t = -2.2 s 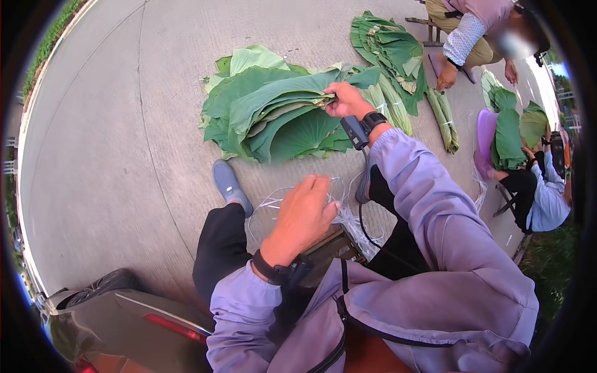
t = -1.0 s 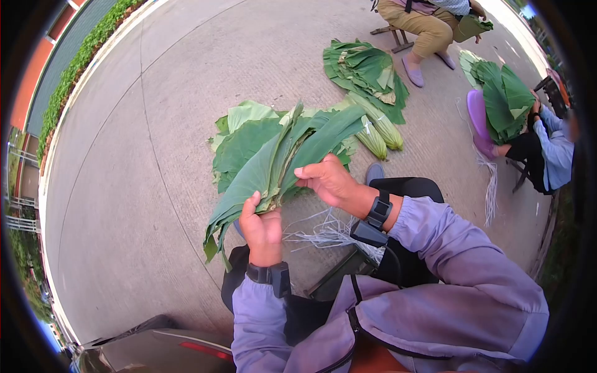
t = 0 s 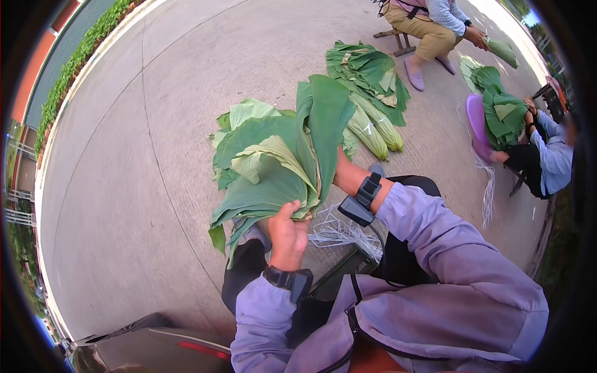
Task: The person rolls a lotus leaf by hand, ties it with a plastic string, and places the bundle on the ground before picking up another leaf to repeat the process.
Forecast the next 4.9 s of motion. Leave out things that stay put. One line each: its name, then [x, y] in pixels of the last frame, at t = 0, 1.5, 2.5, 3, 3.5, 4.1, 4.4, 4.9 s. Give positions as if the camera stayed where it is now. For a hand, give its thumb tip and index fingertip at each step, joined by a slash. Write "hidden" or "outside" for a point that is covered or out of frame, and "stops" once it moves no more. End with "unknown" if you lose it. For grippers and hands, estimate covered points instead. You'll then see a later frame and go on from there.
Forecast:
bundle of green lotus leaves: [289, 163] [265, 172] [261, 160] [284, 164] [287, 161] [294, 163] [294, 171] [295, 173]
left hand: [296, 203]/[289, 189] [299, 205]/[283, 186] [260, 196]/[243, 182] [280, 202]/[265, 174] [291, 202]/[277, 173] [300, 203]/[293, 178] [297, 199]/[273, 178] [256, 188]/[240, 181]
right hand: [313, 133]/[301, 139] [302, 143]/[289, 143] [306, 161]/[303, 136] [306, 175]/[302, 158] [305, 174]/[296, 156] [299, 182]/[289, 165] [312, 169]/[300, 161] [327, 160]/[313, 155]

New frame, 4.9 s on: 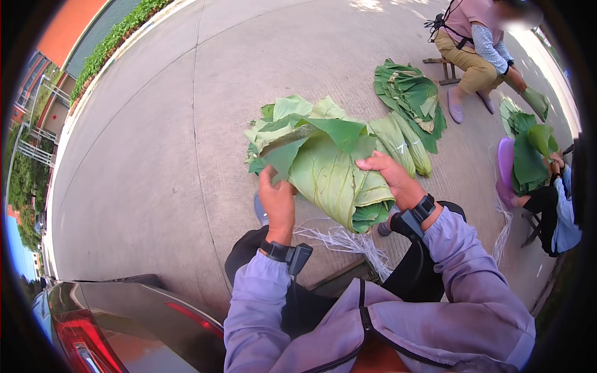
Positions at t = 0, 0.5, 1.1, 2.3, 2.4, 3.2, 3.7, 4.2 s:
bundle of green lotus leaves: [328, 168] [333, 170] [334, 179] [336, 183] [336, 183] [327, 179] [321, 175] [327, 169]
left hand: [290, 174]/[277, 164] [267, 174]/[261, 165] [255, 178]/[256, 175] [260, 179]/[260, 177] [259, 180]/[258, 176] [292, 178]/[306, 177] [315, 194]/[311, 173] [316, 185]/[310, 169]
right hand: [359, 161]/[347, 155] [368, 164]/[355, 153] [369, 169]/[356, 153] [367, 173]/[357, 168] [367, 175]/[355, 167] [351, 174]/[338, 177] [345, 170]/[331, 167] [347, 176]/[341, 158]

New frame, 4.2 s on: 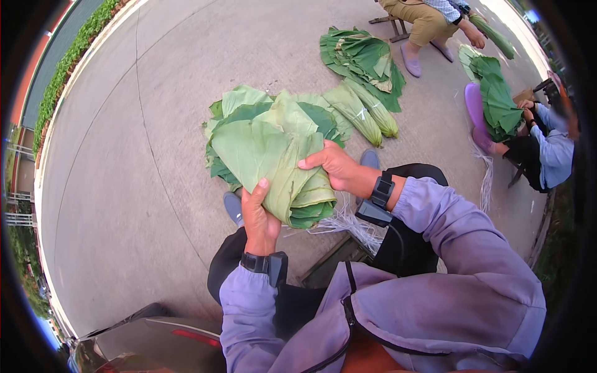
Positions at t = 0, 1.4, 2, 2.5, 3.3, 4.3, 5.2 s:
bundle of green lotus leaves: [277, 160] [278, 153] [273, 154] [276, 154] [271, 150] [255, 159] [260, 164]
left hand: [269, 182]/[261, 164] [286, 188]/[276, 164] [287, 187]/[277, 166] [284, 184]/[273, 164] [285, 185]/[271, 164] [263, 166]/[262, 159] [265, 168]/[273, 160]
right hand: [301, 163]/[290, 145] [303, 148]/[295, 131] [296, 160]/[284, 132] [318, 116]/[307, 108] [296, 155]/[289, 145] [294, 176]/[289, 152] [292, 190]/[285, 165]

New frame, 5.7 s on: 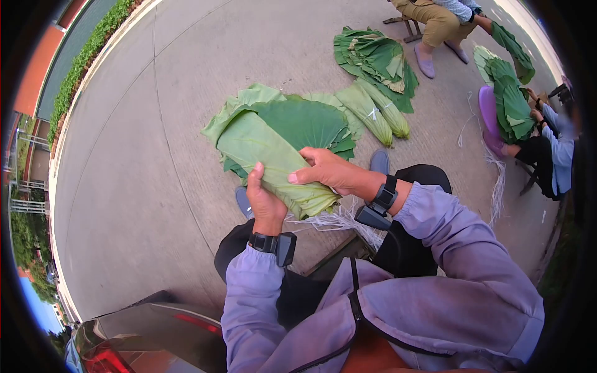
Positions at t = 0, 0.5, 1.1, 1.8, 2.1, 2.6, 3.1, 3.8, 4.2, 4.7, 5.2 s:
bundle of green lotus leaves: [269, 160] [277, 169] [309, 182] [304, 178] [292, 178] [294, 178] [296, 176] [302, 180] [305, 183] [289, 182] [293, 184]
left hand: [258, 165]/[267, 149] [285, 185]/[282, 165] [317, 206]/[311, 185] [312, 202]/[306, 184] [293, 200]/[297, 180] [292, 201]/[303, 184] unknown
right hand: [292, 177]/[287, 164] [314, 152]/[311, 140] [318, 147]/[313, 139] [327, 129]/[328, 125] [321, 137]/[320, 127] [311, 133]/[305, 126] [315, 131]/[310, 125] [325, 113]/[321, 107] [323, 109]/[325, 109] [304, 136]/[293, 125] [313, 111]/[305, 108]

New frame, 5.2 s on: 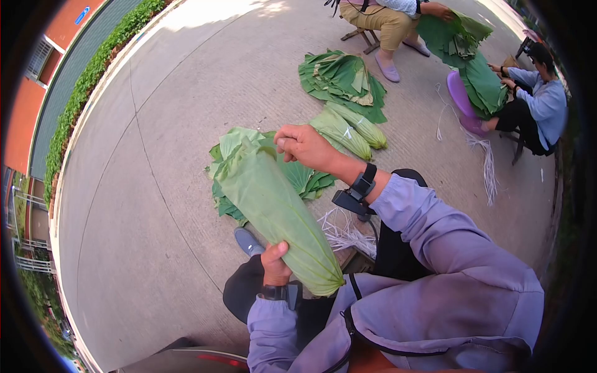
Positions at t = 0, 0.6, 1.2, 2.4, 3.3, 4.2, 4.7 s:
bundle of green lotus leaves: [277, 216] [292, 199] [297, 207] [269, 204] [225, 221] [229, 217] [232, 214]
white plastic string: hidden hidden hidden hidden hidden [357, 201] [346, 195]
left hand: [282, 244]/[291, 218] [304, 237]/[297, 216] [291, 235]/[281, 213] [286, 224]/[279, 214] [248, 236]/[237, 228] [253, 235]/[246, 229] [254, 232]/[246, 226]
right hand: [280, 149]/[273, 148] [283, 146]/[276, 153] [293, 157]/[295, 164] [298, 154]/[304, 142] [329, 191]/[332, 189] [351, 223]/[351, 221] [342, 206]/[342, 205]

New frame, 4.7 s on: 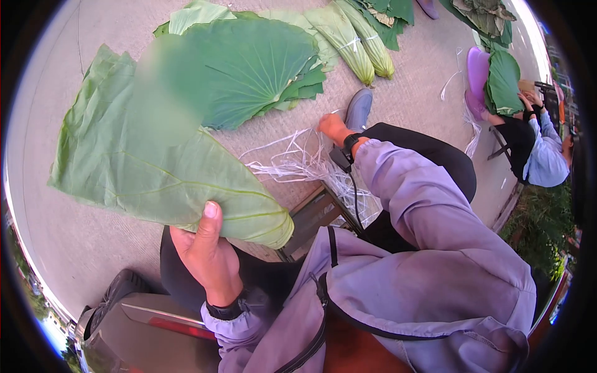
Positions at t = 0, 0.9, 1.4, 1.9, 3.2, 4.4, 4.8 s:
bundle of green lotus leaves: [163, 163] [212, 182] [211, 169] [175, 193] [178, 151] [153, 174] [160, 171]
white plastic string: [326, 116] [345, 177] [351, 184] [327, 202] hidden [250, 163] [241, 118]
left hand: [207, 205]/[191, 183] [245, 253]/[234, 189] [250, 245]/[238, 174] [201, 230]/[185, 175] [218, 207]/[212, 165] [192, 221]/[182, 177] [196, 224]/[192, 176]
right hand: [318, 128]/[318, 127] [317, 164]/[303, 159] [283, 183]/[263, 176] [242, 213]/[251, 192] [230, 190]/[222, 155] [246, 155]/[248, 158] [258, 109]/[261, 114]

